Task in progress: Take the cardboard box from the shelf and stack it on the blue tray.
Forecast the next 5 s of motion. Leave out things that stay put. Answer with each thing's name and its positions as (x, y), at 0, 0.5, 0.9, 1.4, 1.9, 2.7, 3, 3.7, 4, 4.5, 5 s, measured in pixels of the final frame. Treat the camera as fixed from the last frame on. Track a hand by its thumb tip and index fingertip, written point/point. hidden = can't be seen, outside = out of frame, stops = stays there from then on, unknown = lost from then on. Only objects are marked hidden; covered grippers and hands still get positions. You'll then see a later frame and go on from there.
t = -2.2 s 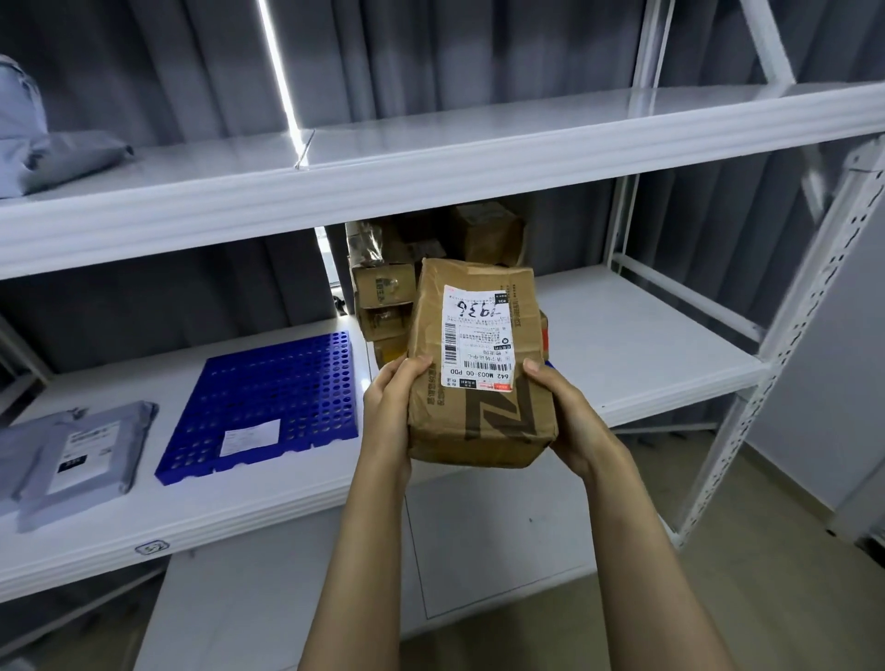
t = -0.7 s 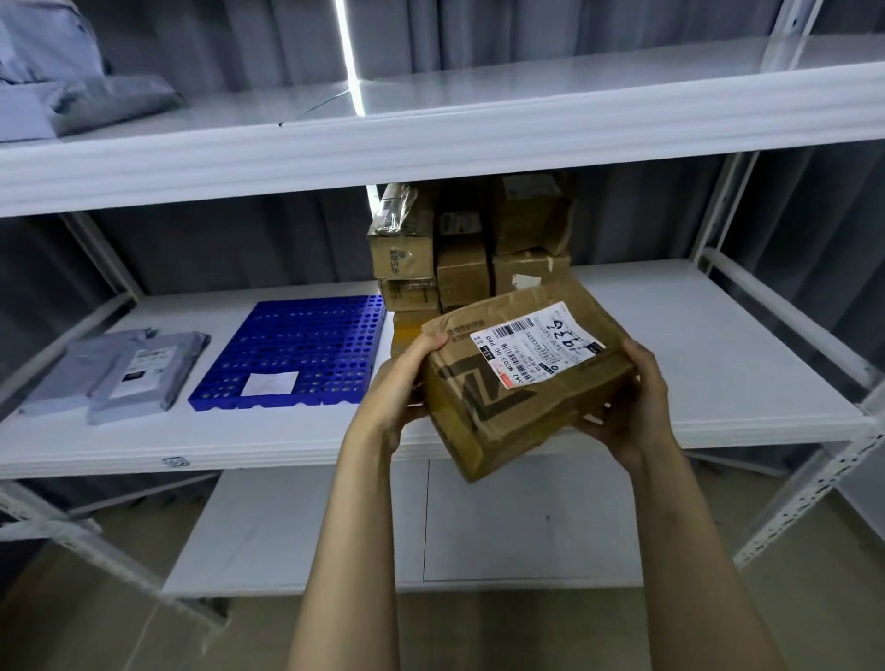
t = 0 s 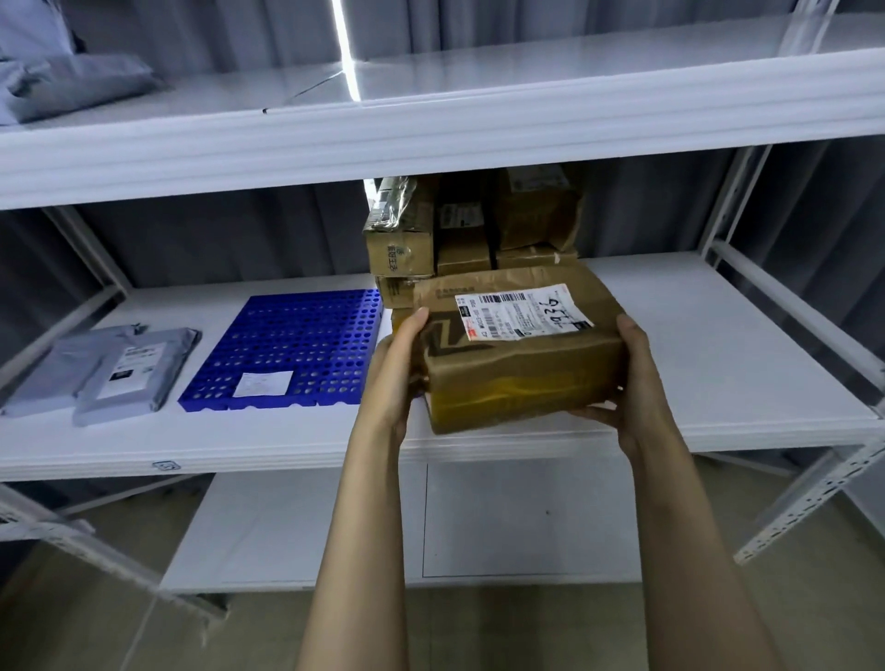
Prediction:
large cardboard box with yellow tape: (519, 346) (487, 330) (471, 328) (432, 318) (461, 320) (555, 233) (555, 217) (539, 215) stops
small cardboard box with white label: (538, 206) (538, 206) (538, 206) (538, 206) (568, 186) (694, 250) (685, 222) (649, 205) (651, 203) (673, 221) (657, 270)
left hand: (424, 309)/(438, 321) (405, 301)/(417, 318) (382, 315)/(398, 316) (335, 294)/(361, 292) (366, 293)/(385, 296) (551, 218)/(481, 275) (561, 195)/(506, 267) (563, 181)/(532, 248) (561, 176)/(542, 226) (561, 197)/(534, 239) (653, 264)/(633, 284)
right hand: (619, 315)/(602, 325) (575, 297)/(566, 308) (600, 247)/(603, 266) (500, 202)/(590, 172) (523, 197)/(589, 177) (659, 261)/(724, 252) (648, 243)/(711, 229) (605, 223)/(668, 212) (608, 224)/(668, 211) (628, 242)/(694, 227) (605, 316)/(702, 296)

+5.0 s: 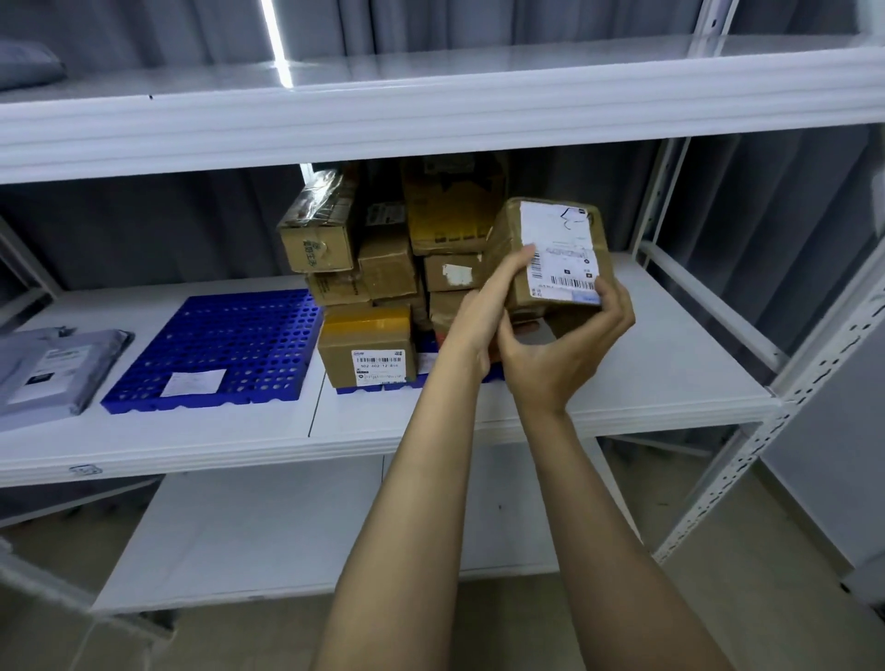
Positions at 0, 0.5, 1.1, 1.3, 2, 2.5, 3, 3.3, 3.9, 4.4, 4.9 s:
small cardboard box with white label: (549, 257) (398, 312) (436, 314) (444, 308) (371, 301) (361, 293) stops
left hand: (540, 250)/(536, 273) (384, 331)/(381, 331) (407, 314)/(396, 315) (406, 297)/(400, 306) (335, 320)/(337, 298) (327, 306)/(332, 289) (327, 294)/(328, 280) (332, 302)/(332, 290) (342, 307)/(332, 291) (340, 315)/(326, 298) (342, 316)/(330, 300)
right hand: (504, 300)/(590, 280) (433, 323)/(457, 293) (465, 305)/(481, 310) (472, 302)/(491, 313) (398, 330)/(420, 291) (380, 305)/(408, 272) (385, 300)/(410, 265) (395, 313)/(416, 276) (395, 313)/(418, 274) (402, 315)/(428, 279) (406, 313)/(415, 286)

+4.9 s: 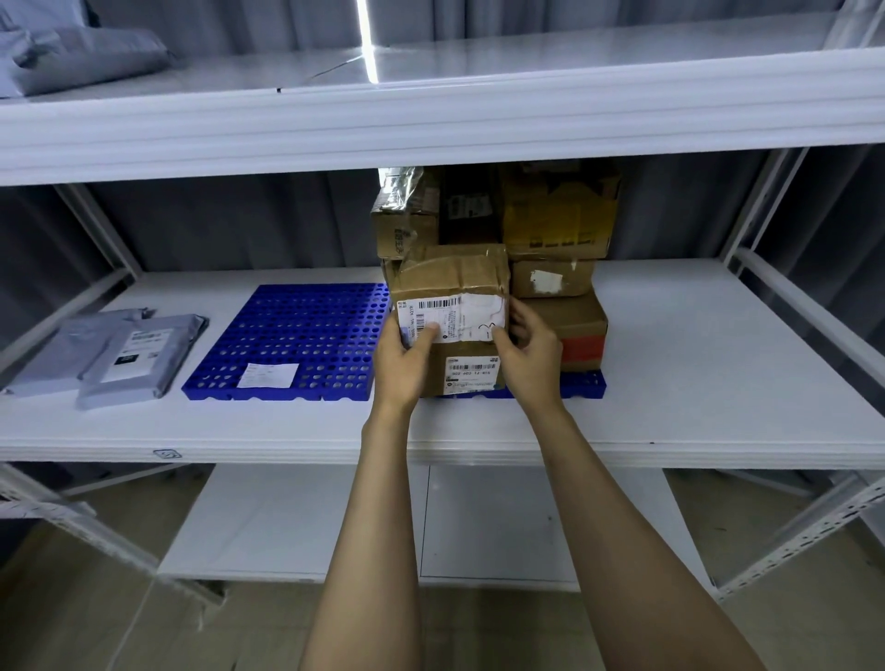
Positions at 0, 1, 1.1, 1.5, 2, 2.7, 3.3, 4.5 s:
small cardboard box with white label: (451, 296) (445, 294) (444, 293) (445, 294) (449, 302) (453, 301) (452, 319) (446, 300)
left hand: (429, 323)/(416, 305) (446, 360)/(408, 312) (441, 354)/(407, 306) (438, 349)/(404, 308) (442, 340)/(408, 310) (424, 330)/(424, 323) (391, 325)/(413, 342) (424, 326)/(406, 310)
right hand: (495, 324)/(505, 295) (488, 325)/(506, 294) (486, 326)/(505, 295) (483, 331)/(504, 297) (473, 335)/(505, 288) (503, 309)/(519, 291) (505, 333)/(514, 331) (485, 327)/(499, 316)

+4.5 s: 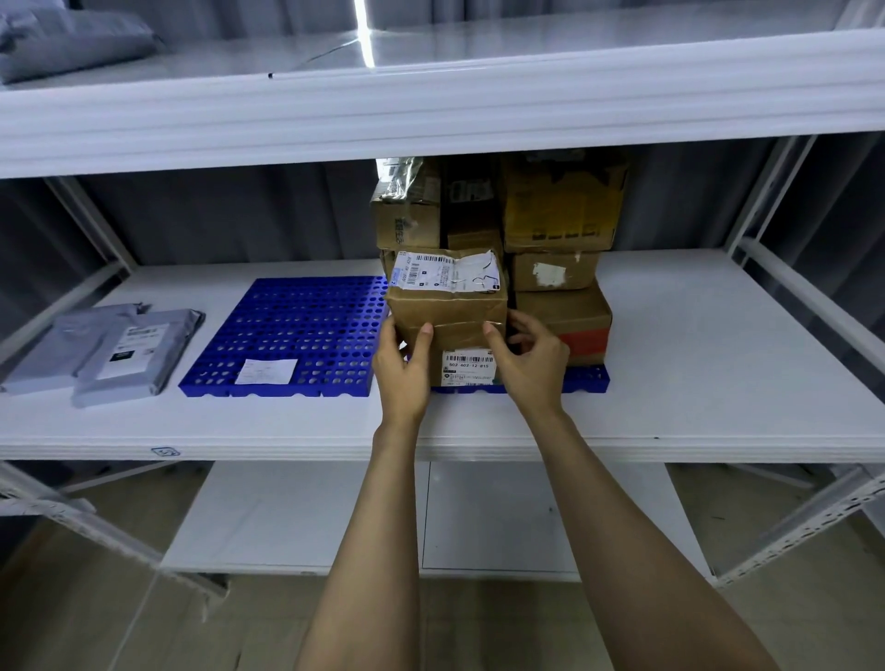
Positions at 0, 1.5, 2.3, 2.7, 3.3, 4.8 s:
left hand: (425, 322)/(407, 305) (445, 344)/(404, 318) (432, 353)/(401, 332) (347, 286)/(349, 287) (378, 189)/(403, 215) (381, 186)/(418, 215)
right hand: (487, 322)/(501, 310) (495, 341)/(513, 319) (498, 350)/(521, 323) (523, 345)/(530, 325) (561, 252)/(583, 247) (576, 243)/(613, 233)

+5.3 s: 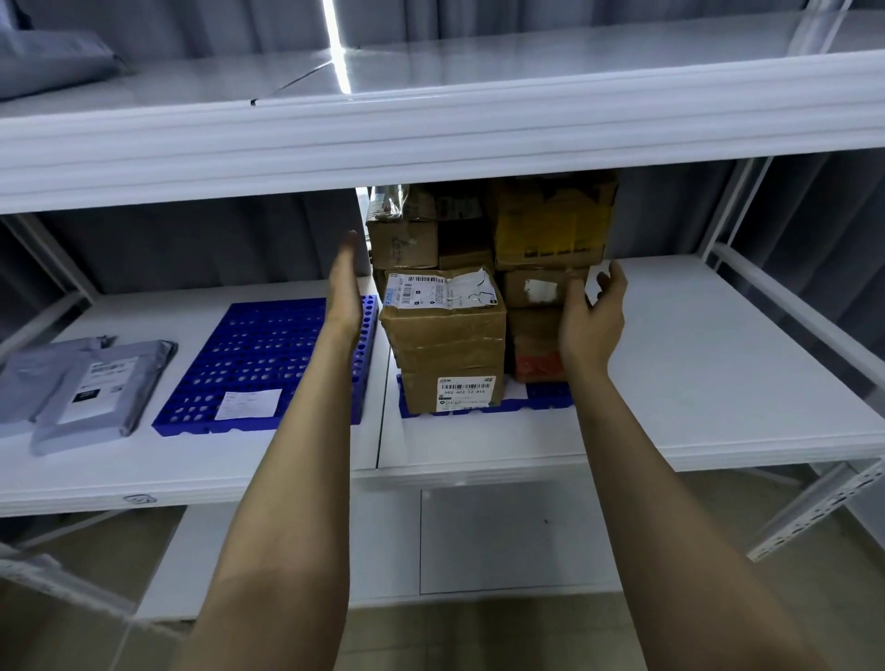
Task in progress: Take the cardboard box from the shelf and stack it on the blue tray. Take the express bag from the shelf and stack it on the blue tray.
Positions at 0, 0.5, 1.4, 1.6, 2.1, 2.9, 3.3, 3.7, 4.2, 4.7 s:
small bulky gray express bag: hidden hidden outside outside outside outside outside outside outside (16, 2)
large gray express bag: (54, 62) (54, 62) (54, 62) (54, 62) (54, 62) (59, 93) (39, 99) outside outside outside
left hand: (355, 238)/(358, 244) (455, 341)/(367, 284) (252, 454)/(218, 424) (148, 445)/(127, 420) outside outside outside outside outside outside
right hand: (577, 271)/(611, 260) (605, 322)/(646, 311) (312, 433)/(314, 429) (198, 420)/(206, 423) outside outside outside outside outside outside

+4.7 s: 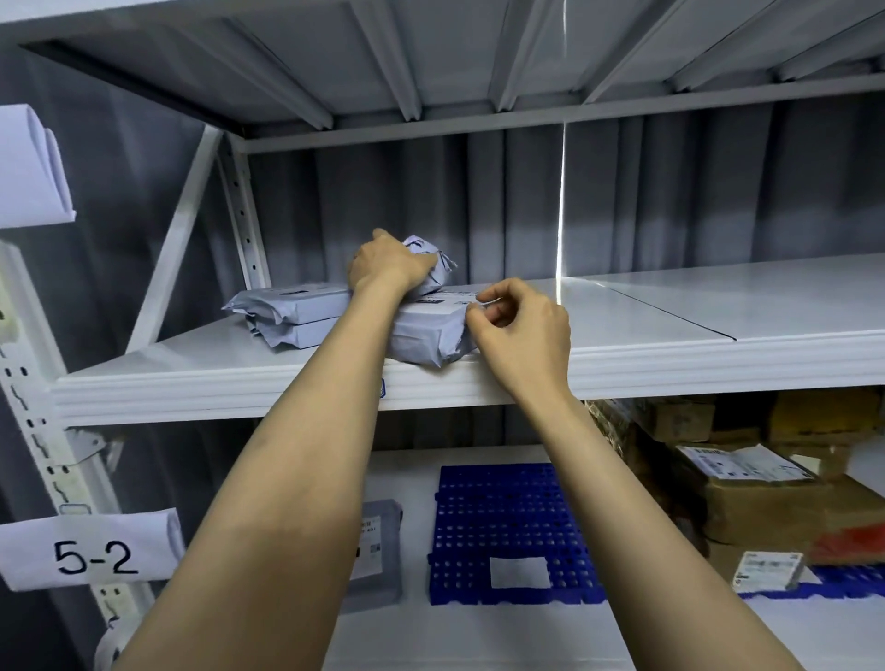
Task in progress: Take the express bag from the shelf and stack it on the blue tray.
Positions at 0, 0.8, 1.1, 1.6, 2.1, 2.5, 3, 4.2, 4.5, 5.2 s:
small bulky gray express bag: (419, 266) (463, 315) (465, 461) (460, 569) (511, 578) (563, 540) (577, 528) (569, 523) stops
left hand: (433, 251)/(383, 245) (411, 371)/(382, 334) (416, 540)/(390, 465) (423, 591)/(416, 560) (499, 602)/(469, 577) (601, 582)/(536, 537) (603, 565)/(561, 519) (359, 597)/(326, 575) (342, 594)/(308, 574) (341, 586)/(343, 584)
right hand: (475, 304)/(476, 301) (561, 340)/(548, 319) (561, 479)/(537, 437) (525, 597)/(535, 556) (564, 576)/(548, 577) (584, 543)/(575, 546) (598, 535)/(597, 518) (402, 574)/(411, 543) (371, 584)/(383, 556) (393, 570)/(387, 558)

